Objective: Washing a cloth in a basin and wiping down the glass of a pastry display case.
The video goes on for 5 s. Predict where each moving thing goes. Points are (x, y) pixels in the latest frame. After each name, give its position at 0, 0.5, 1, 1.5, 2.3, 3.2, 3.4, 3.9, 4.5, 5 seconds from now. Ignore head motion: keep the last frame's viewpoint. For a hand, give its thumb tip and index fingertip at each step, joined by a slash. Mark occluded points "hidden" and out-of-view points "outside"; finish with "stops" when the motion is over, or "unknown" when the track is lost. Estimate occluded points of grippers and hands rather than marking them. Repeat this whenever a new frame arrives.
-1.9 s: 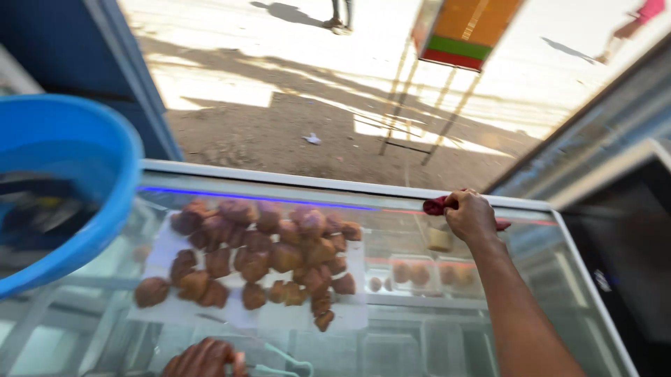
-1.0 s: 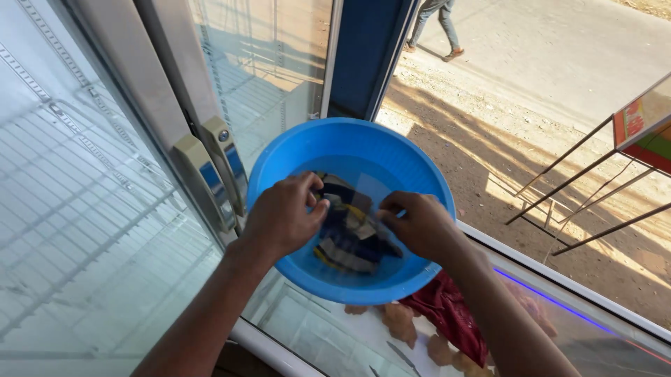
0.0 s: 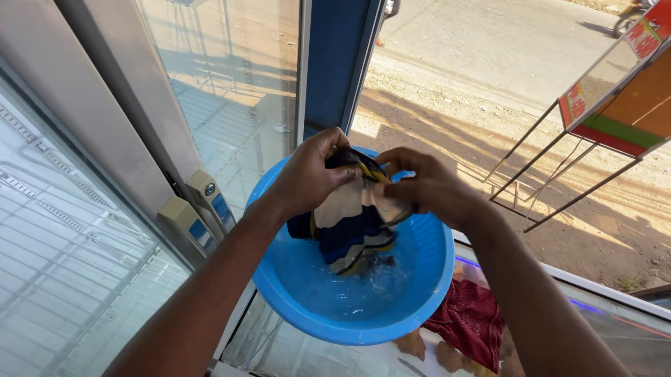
navy, beige and yellow striped cloth: (351, 213) (340, 256) (368, 200) (347, 232) (342, 217) (343, 210) (352, 197) (363, 186) (341, 192) (357, 193)
left hand: (362, 169)/(354, 159) (335, 252)/(338, 243) (368, 237)/(368, 229) (345, 215)/(353, 210) (334, 212)/(338, 203) (348, 202)/(338, 204) (380, 206)/(379, 179) (347, 195)/(354, 178) (337, 189)/(353, 153) (341, 191)/(344, 182)
right hand: (376, 193)/(373, 168) (357, 243)/(356, 236) (388, 152)/(376, 149) (378, 216)/(389, 205) (350, 211)/(343, 210) (350, 203)/(347, 192) (367, 176)/(359, 155) (398, 170)/(397, 161) (335, 210)/(336, 206) (374, 206)/(369, 208)

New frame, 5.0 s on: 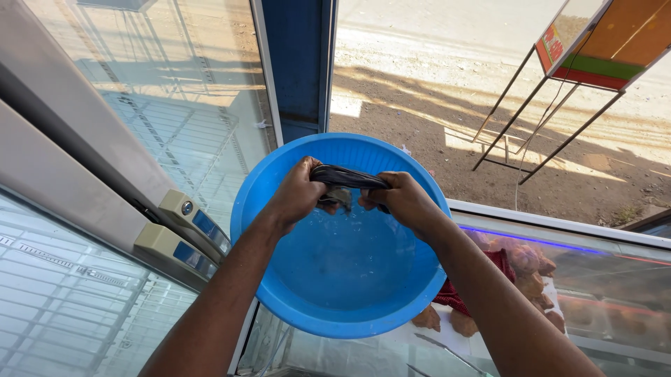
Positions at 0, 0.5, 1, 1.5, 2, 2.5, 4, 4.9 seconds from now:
navy, beige and yellow striped cloth: (346, 180) (347, 178) (356, 187) (343, 186) (334, 201) (343, 222) (350, 219) (353, 219)
left hand: (328, 183)/(330, 173) (333, 176)/(338, 157) (370, 224)/(372, 183) (346, 175)/(355, 173) (352, 224)/(352, 216) (354, 247)/(355, 236) (378, 223)/(360, 222) (362, 224)/(348, 238)
right hand: (364, 193)/(360, 195) (347, 186)/(345, 187) (356, 189)/(363, 189) (345, 159)/(347, 169) (386, 215)/(335, 182) (341, 207)/(345, 207) (380, 209)/(348, 191) (360, 218)/(354, 208)

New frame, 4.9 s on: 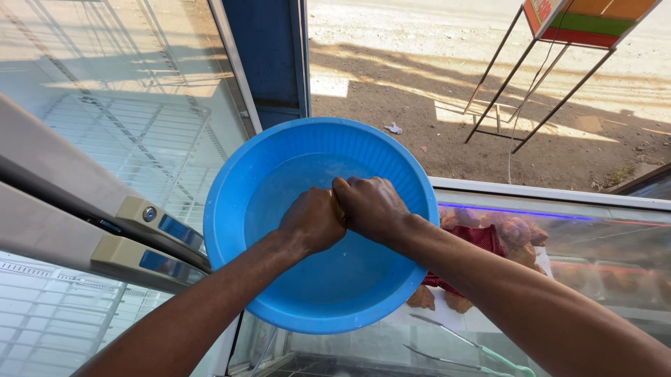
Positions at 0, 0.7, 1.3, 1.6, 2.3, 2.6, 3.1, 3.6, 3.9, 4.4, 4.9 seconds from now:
navy, beige and yellow striped cloth: (339, 207) (349, 206) (363, 192) (369, 182) (526, 240) outside outside outside outside outside outside
left hand: (348, 211)/(334, 227) (349, 198)/(335, 211) (355, 194)/(342, 191) (371, 195)/(361, 182) (504, 196)/(495, 209) (611, 268)/(632, 263) outside outside outside outside outside
right hand: (346, 205)/(340, 195) (347, 211)/(346, 206) (360, 215)/(358, 207) (383, 166)/(384, 168) (538, 268)/(534, 240) outside outside outside outside outside outside

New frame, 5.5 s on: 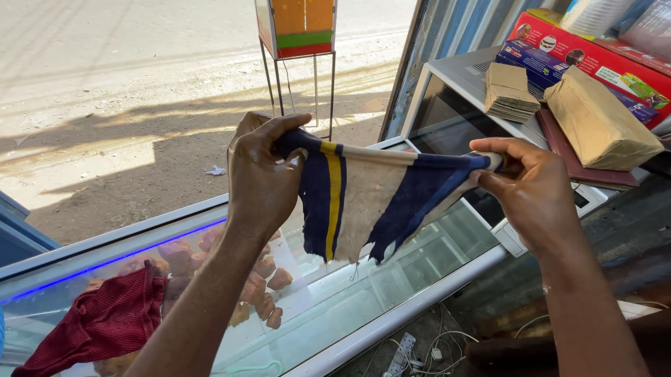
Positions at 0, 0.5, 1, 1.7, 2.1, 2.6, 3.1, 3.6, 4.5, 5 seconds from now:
navy, beige and yellow striped cloth: (372, 197) (380, 185) (355, 251) (383, 238) (393, 276) (456, 266) (400, 304) (428, 284) outside outside
left hand: (295, 153)/(309, 116) (299, 129)/(288, 130) (316, 238)/(309, 233) (310, 230)/(311, 226) (376, 240)/(365, 233) (332, 259)/(336, 253) (257, 287)/(263, 280) (159, 354)/(171, 336) outside outside
right hand: (465, 174)/(470, 146) (495, 146)/(508, 147) (401, 229)/(401, 226) (442, 239)/(449, 237) (424, 233)/(434, 239) (484, 245)/(495, 234) (410, 310)/(398, 289) (433, 288)/(428, 268) outside outside

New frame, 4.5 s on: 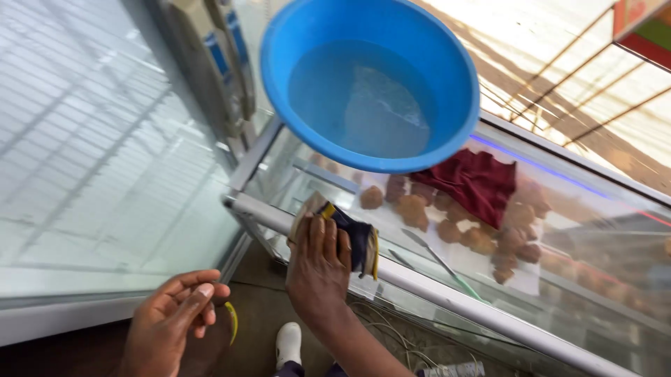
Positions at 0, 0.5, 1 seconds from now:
navy, beige and yellow striped cloth: (341, 235) (330, 220) outside
left hand: (208, 283)/(219, 273) (232, 278)/(241, 270) (384, 235)/(388, 226)
right hand: (295, 248)/(307, 213) (302, 241)/(298, 215) (659, 347)/outside

